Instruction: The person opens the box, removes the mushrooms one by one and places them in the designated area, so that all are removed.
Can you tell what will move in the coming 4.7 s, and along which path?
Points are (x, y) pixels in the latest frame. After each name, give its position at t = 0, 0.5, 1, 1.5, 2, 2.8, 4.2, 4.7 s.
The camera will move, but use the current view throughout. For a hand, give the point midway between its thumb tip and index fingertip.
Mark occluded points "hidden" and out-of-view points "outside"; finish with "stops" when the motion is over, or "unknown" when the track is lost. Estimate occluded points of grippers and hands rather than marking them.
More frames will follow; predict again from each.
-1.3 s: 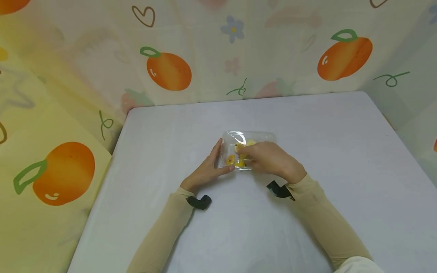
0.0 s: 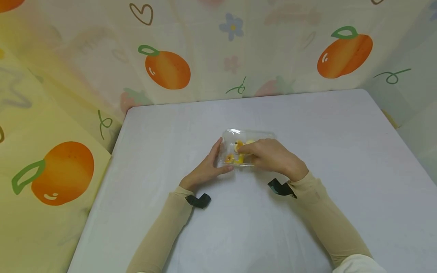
right hand: (241, 157) (241, 157) (240, 156) (243, 156) (244, 152) (243, 149) (253, 136) (261, 127)

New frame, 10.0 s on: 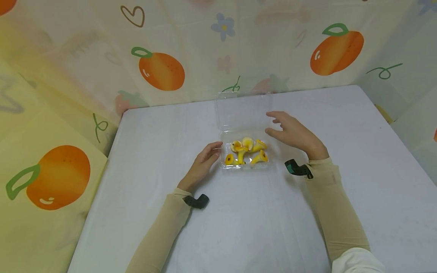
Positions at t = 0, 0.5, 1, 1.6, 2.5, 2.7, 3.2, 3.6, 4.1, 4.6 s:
right hand: (262, 122) (261, 126) (261, 126) (258, 125) (248, 131) (246, 133) (243, 137) (242, 140) (243, 144) (244, 145)

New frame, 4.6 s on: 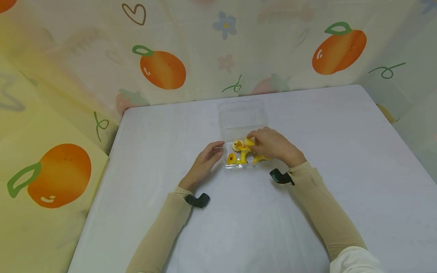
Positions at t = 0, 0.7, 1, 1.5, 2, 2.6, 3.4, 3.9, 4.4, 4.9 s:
yellow toy mushroom: (250, 142) (250, 142) (249, 141) (247, 141) (247, 140) (246, 138) (246, 130) (252, 124) (264, 122) (270, 121)
right hand: (245, 144) (244, 144) (243, 143) (245, 144) (245, 141) (243, 135) (246, 129) (251, 127) (264, 126) (270, 123)

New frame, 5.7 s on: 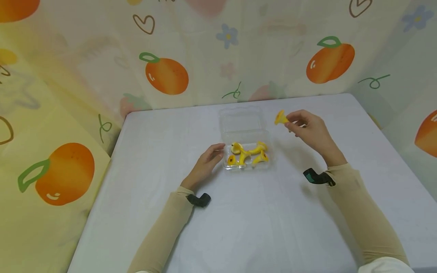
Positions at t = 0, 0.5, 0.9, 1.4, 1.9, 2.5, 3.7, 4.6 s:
yellow toy mushroom: (282, 118) (287, 119) (292, 118) (296, 117) (298, 119) (296, 122) (293, 131) (293, 135)
right hand: (281, 122) (286, 123) (291, 122) (295, 121) (296, 122) (296, 125) (292, 134) (292, 138)

